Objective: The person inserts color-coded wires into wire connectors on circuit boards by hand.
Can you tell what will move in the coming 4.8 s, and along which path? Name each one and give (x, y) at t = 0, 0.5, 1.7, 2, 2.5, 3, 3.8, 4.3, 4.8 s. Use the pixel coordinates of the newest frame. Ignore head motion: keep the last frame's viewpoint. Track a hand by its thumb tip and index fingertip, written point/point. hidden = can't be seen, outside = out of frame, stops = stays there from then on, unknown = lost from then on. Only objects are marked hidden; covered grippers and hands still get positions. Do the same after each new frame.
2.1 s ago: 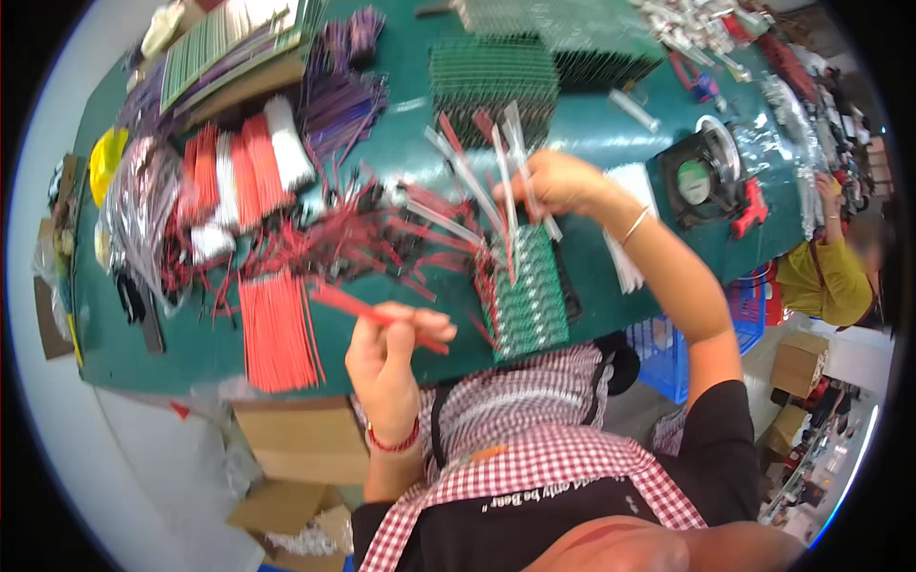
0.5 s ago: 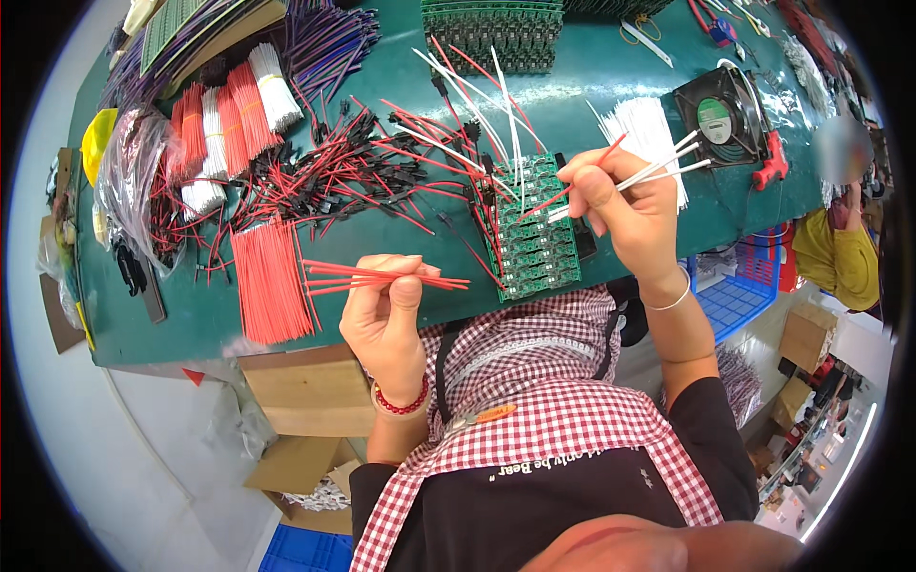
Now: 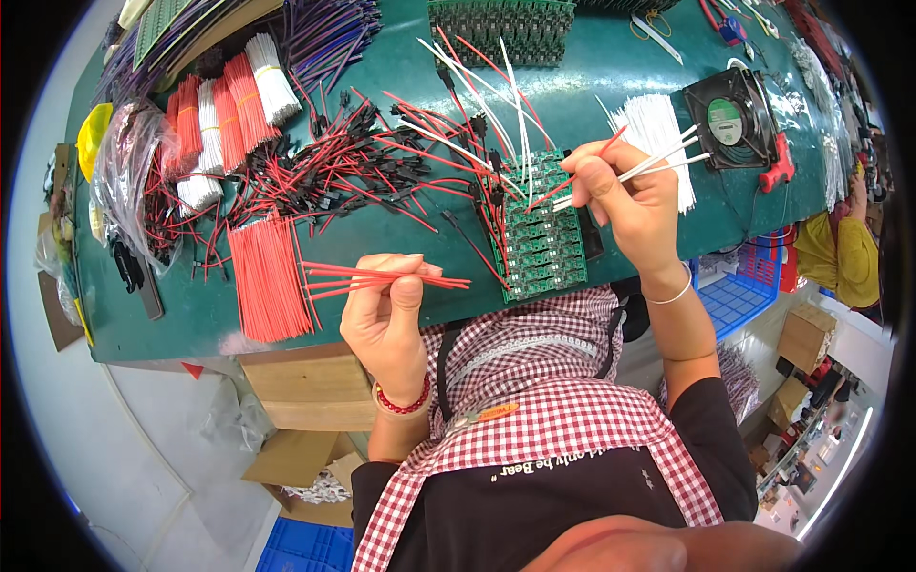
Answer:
bunch of red wires: (384, 277) (389, 279) (434, 271) (450, 265) (469, 249) (490, 231) (499, 221) stops
bunch of white wires: (627, 174) (624, 174) (572, 155) (580, 147) (570, 163) (613, 202) (588, 205) stops
single red wire: (577, 174) (574, 176) (536, 147) (549, 140) (576, 164) stops
left hand: (414, 274)/(414, 257) (418, 273)/(418, 259) (461, 264)/(457, 252) (477, 256)/(472, 240) (489, 244)/(479, 229) (505, 226)/(499, 218) (504, 213)/(495, 208) stops
right hand: (579, 162)/(563, 165) (576, 163)/(559, 164) (529, 174)/(519, 139) (544, 187)/(549, 95) (566, 175)/(535, 133) (588, 215)/(580, 208) (571, 215)/(563, 206) (562, 219)/(556, 210) (565, 220)/(558, 212)

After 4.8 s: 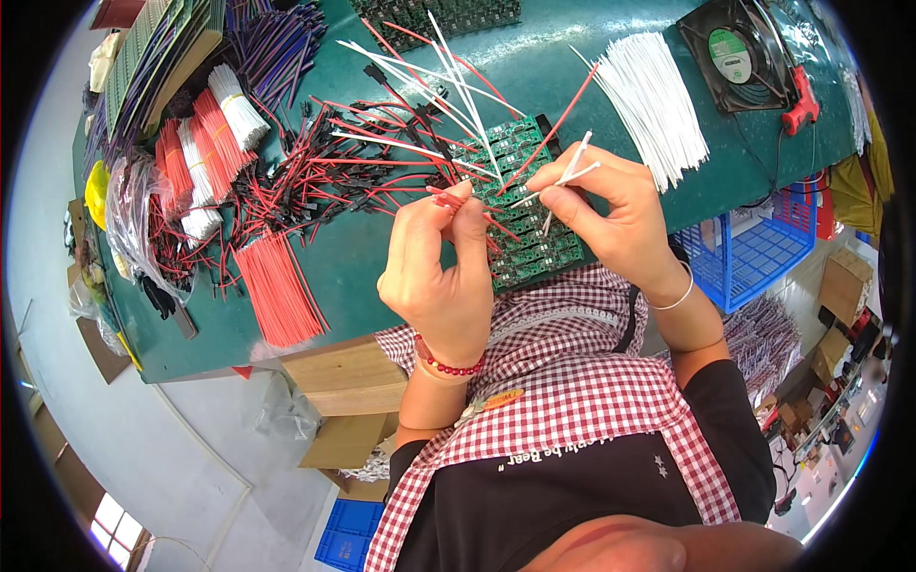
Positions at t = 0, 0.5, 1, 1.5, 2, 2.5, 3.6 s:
bunch of red wires: (464, 207) (467, 200) (467, 194) (465, 219) (473, 223) (479, 222) (492, 225)
bunch of white wires: (564, 179) (560, 178) (541, 174) (541, 168) (573, 177) (568, 181) (564, 193)
left hand: (471, 195)/(459, 191) (475, 196)/(464, 187) (481, 201)/(459, 175) (475, 212)/(462, 203) (477, 212)/(468, 200) (480, 211)/(468, 200) (488, 213)/(477, 201)

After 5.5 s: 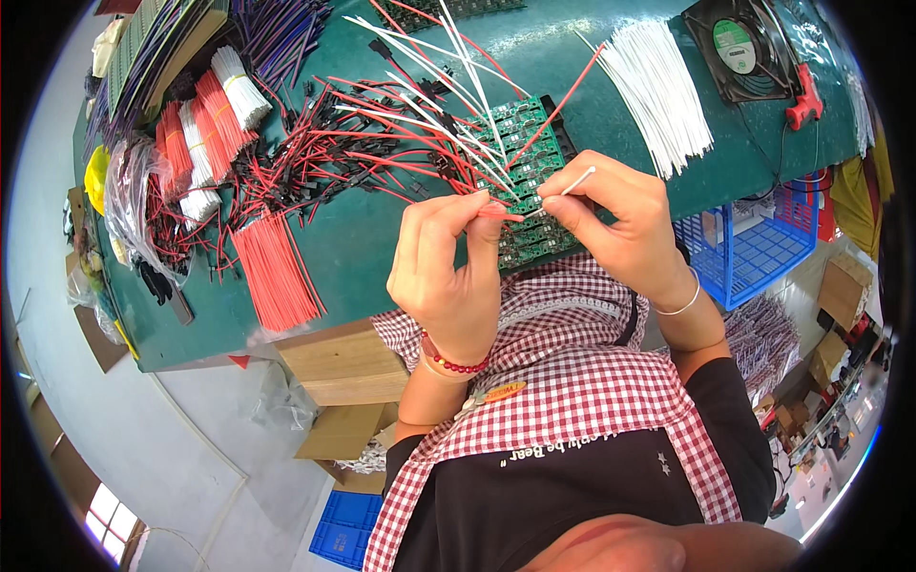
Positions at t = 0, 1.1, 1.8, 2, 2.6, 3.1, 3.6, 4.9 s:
bunch of red wires: (494, 212) (471, 229) (502, 235) (505, 234) (492, 217) (503, 228) (498, 235) hidden
single white wire: hidden hidden (660, 162) (602, 199) (580, 196) (541, 174) (528, 149) (528, 149)
single white wire: hidden hidden hidden hidden hidden hidden (640, 144) (585, 212)
left hand: (497, 202)/(480, 196) (489, 219)/(466, 219) (511, 221)/(491, 218) (509, 218)/(489, 216) (514, 216)/(483, 193) (518, 226)/(497, 221) (516, 232)/(500, 224) (516, 222)/(465, 188)
right hand: (550, 202)/(555, 192) (622, 139)/(622, 127) (662, 131)/(660, 132) (604, 200)/(606, 187) (577, 198)/(582, 191) (542, 204)/(548, 188) (635, 111)/(651, 118) (580, 217)/(585, 213)

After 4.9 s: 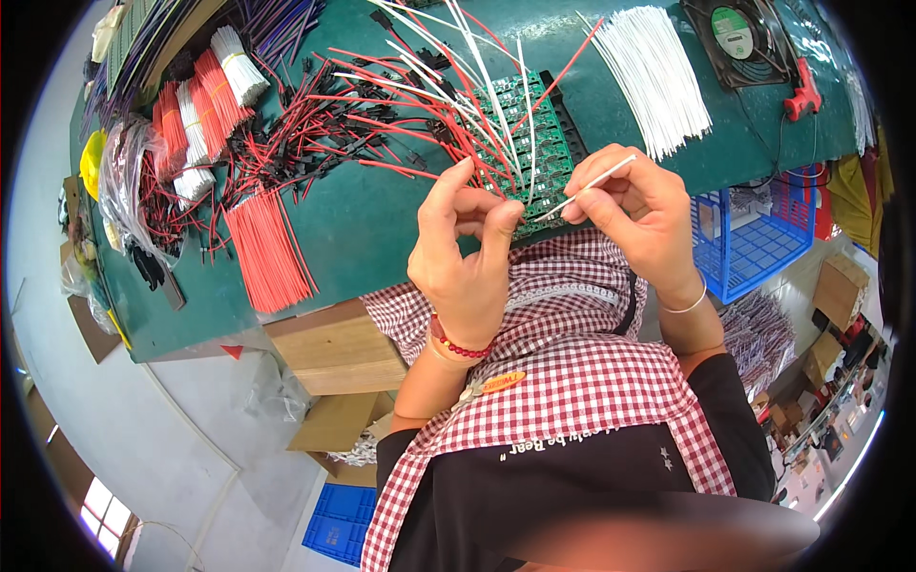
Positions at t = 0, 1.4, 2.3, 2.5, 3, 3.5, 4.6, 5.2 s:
single white wire: (587, 187) hidden (575, 186) (577, 183) (575, 185) (576, 185) (574, 181) (563, 190)
left hand: (516, 197)/(465, 160) (476, 203)/(469, 214) (477, 211)/(469, 215) (473, 211)/(467, 217) (460, 197)/(462, 196) (460, 192)/(457, 193) (461, 199)/(460, 196) (464, 201)/(463, 197)

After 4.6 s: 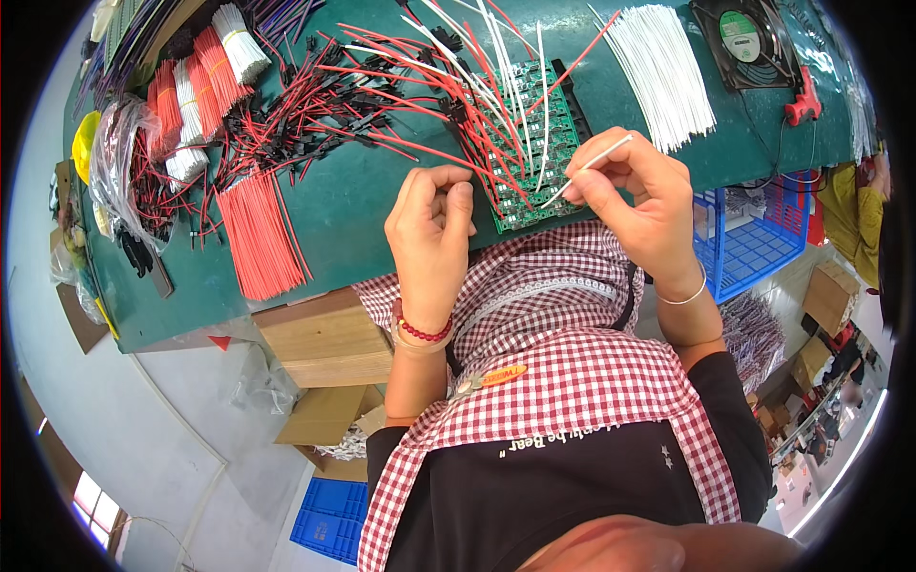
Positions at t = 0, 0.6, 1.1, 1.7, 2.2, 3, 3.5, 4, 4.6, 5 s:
single white wire: (584, 169) (574, 177) (557, 116) stops
left hand: (464, 186)/(463, 183) (467, 188)/(465, 183) (478, 180)/(473, 173) (485, 161)/(483, 151) (504, 155)/(500, 146) (490, 161)/(486, 152) (503, 158)/(502, 147) (496, 165)/(495, 155) (501, 159)/(502, 148) (502, 160)/(506, 147)
right hand: (582, 173)/(583, 171) (565, 185)/(570, 176) (567, 168)/(571, 161) (632, 144)/(627, 132) (636, 126)/(629, 113) (529, 115)/(509, 83) (549, 105)/(521, 78) (565, 22)/(523, 13) (544, 71)/(533, 44) (554, 89)/(544, 59)

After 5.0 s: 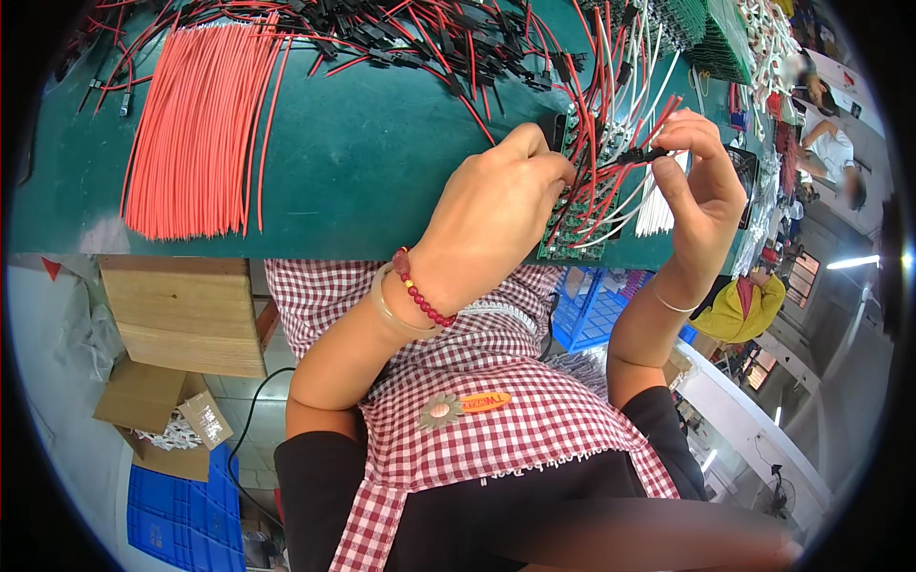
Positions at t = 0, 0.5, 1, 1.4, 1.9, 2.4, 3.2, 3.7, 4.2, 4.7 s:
red and black wire with black plug: (608, 167) (614, 170) (609, 158) (588, 147) (581, 140) (606, 112) (602, 106) (755, 112) (715, 222) (655, 277)
left hand: (552, 184)/(558, 174) (549, 184)/(554, 175) (553, 160)/(554, 147) (549, 166)/(545, 156) (541, 166)/(537, 157) (534, 164)/(531, 159) (538, 162)/(534, 156) (524, 149)/(510, 140) (634, 244)/(617, 240) (582, 272)/(572, 266)
right hand: (649, 162)/(660, 140) (652, 163)/(661, 143) (649, 149)/(662, 114) (644, 152)/(654, 124) (660, 153)/(666, 131) (663, 68)/(669, 52) (670, 65)/(669, 43) (823, 115)/(805, 102) (766, 255)/(756, 210) (626, 274)/(641, 260)

